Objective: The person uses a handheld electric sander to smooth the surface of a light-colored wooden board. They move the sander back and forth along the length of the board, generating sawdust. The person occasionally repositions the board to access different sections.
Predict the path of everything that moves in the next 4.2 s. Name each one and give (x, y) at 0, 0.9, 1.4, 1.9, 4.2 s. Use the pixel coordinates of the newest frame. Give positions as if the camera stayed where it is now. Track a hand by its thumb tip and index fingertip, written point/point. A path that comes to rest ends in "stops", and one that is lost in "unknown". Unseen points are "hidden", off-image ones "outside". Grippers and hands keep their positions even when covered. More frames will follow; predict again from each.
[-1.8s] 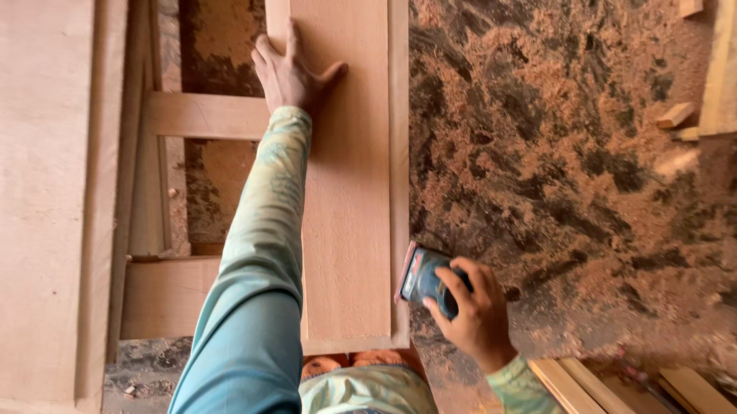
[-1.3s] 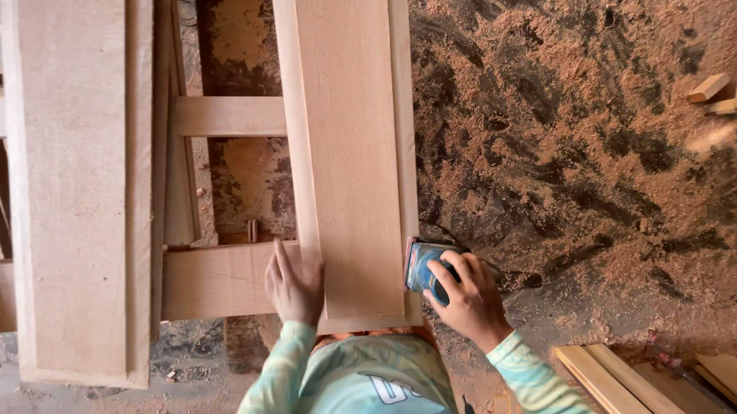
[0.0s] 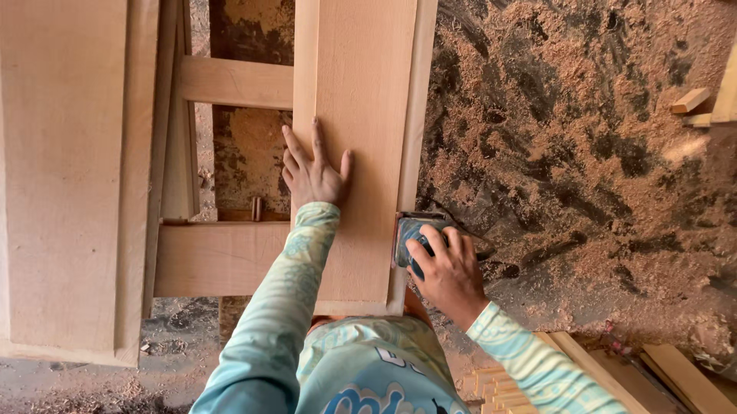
blue handheld electric sander: (420, 241) outside hidden hidden hidden
left hand: (350, 153)/(312, 118) (344, 144)/(311, 102) (345, 143)/(312, 103) (344, 144)/(312, 106) (348, 153)/(315, 115)
right hand: (413, 268)/(414, 241) (437, 17)/outside unknown

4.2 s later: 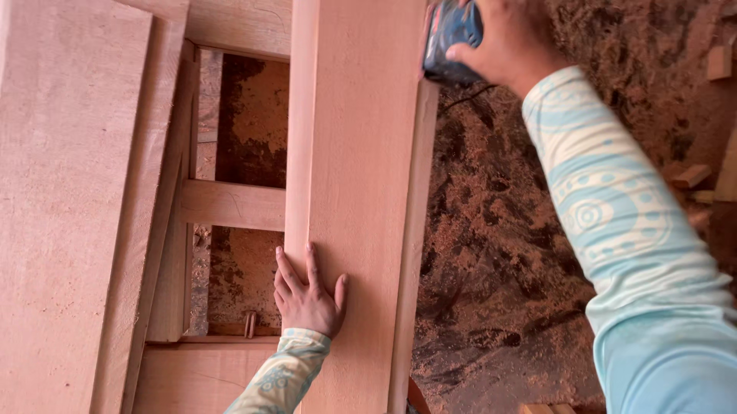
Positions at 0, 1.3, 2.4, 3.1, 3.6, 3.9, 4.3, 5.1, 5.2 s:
blue handheld electric sander: hidden (447, 34) (422, 279) (432, 110) (447, 34) (431, 135) (429, 201) (456, 36) (459, 15)
left hand: (343, 279)/(307, 244) (345, 275)/(309, 241) (340, 178)/(274, 156) (345, 160)/(283, 128) (349, 162)/(285, 130) (346, 172)/(285, 138) (346, 175)/(285, 141) (357, 173)/(300, 132) (353, 173)/(295, 134)

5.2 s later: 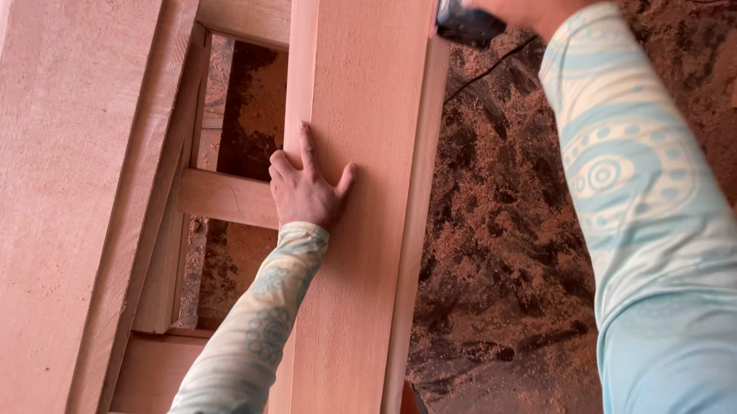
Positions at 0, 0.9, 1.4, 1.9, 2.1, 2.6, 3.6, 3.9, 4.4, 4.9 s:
blue handheld electric sander: (468, 21) (423, 302) (434, 129) (434, 144) (434, 150) (415, 330) (418, 255) (414, 304) (410, 295) (409, 285)
left hand: (352, 169)/(297, 123) (344, 180)/(282, 140) (348, 157)/(293, 106) (345, 161)/(291, 113) (341, 167)/(281, 120) (338, 189)/(281, 152) (333, 186)/(277, 150) stops
right hand: (472, 10)/outside (419, 329)/(432, 307) (438, 151)/(453, 115) unknown

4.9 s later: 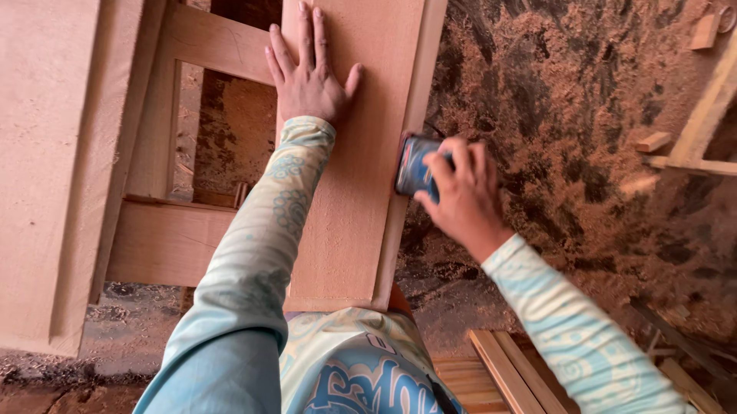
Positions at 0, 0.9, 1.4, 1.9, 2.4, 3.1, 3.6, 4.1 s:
blue handheld electric sander: (423, 167) (435, 120) (430, 165) (460, 34) (424, 200) outside outside (420, 194)
left hand: (360, 65)/(314, 7) (364, 62)/(318, 6) (366, 74)/(320, 13) (366, 74)/(322, 11) (365, 77)/(319, 16) (367, 75)/(327, 15) (367, 75)/(324, 13) (352, 95)/(307, 46)
right hand: (419, 193)/(431, 160) (434, 153)/(449, 116) (428, 193)/(444, 161) (458, 64)/(480, 11) (422, 224)/(439, 192) outside outside (421, 224)/(431, 189)

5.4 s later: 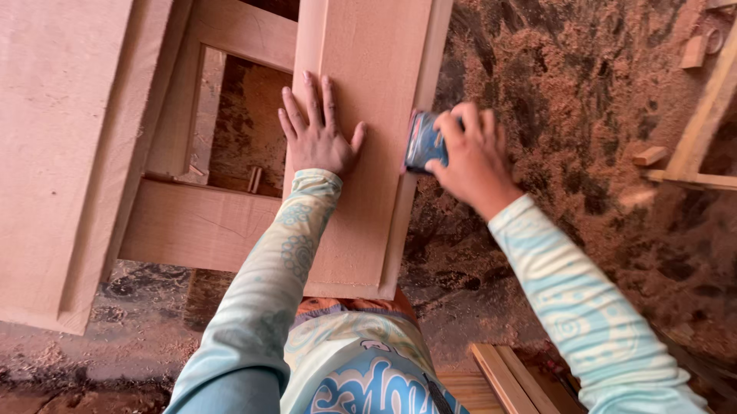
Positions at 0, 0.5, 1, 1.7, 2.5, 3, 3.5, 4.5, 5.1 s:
blue handheld electric sander: (430, 143) (436, 103) (425, 167) (430, 131) (428, 194) (432, 161) (455, 90) (462, 9) (431, 185)
right hand: (432, 168)/(440, 131) (438, 127)/(447, 84) (431, 192)/(441, 163) (429, 152)/(449, 118) (429, 202)/(454, 173) (428, 162)/(458, 140) (457, 84)/(491, 63) outside (428, 189)/(459, 169)

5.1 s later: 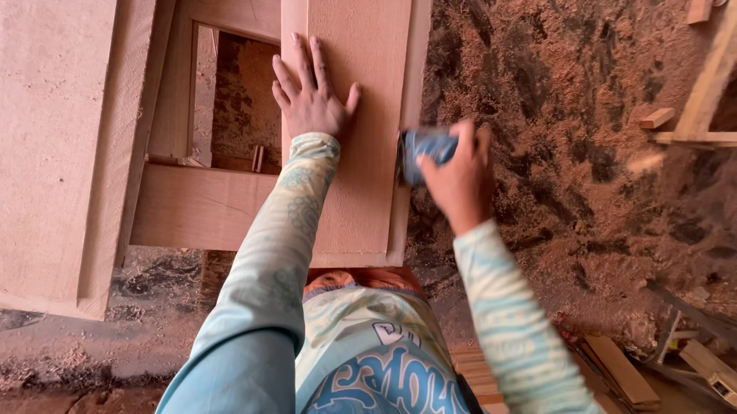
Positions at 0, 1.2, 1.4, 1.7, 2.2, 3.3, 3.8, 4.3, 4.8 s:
blue handheld electric sander: (427, 156) (428, 120) (429, 121) (418, 238) (414, 254) (413, 246) (422, 140) (416, 200) (432, 49)
left hand: (356, 85)/(312, 36) (357, 78)/(312, 34) (357, 77)/(312, 35) (358, 74)/(312, 31) (353, 69)/(308, 36) (351, 71)/(307, 36) (350, 71)/(305, 32) (361, 78)/(322, 26) (358, 85)/(321, 30)
right hand: (424, 160)/(455, 138) (427, 108)/(455, 89) (428, 114)/(458, 93) (408, 248)/(436, 230) (406, 256)/(434, 239) (405, 250)/(432, 233) (419, 136)/(450, 119) (412, 204)/(441, 185) (436, 31)/(468, 11)

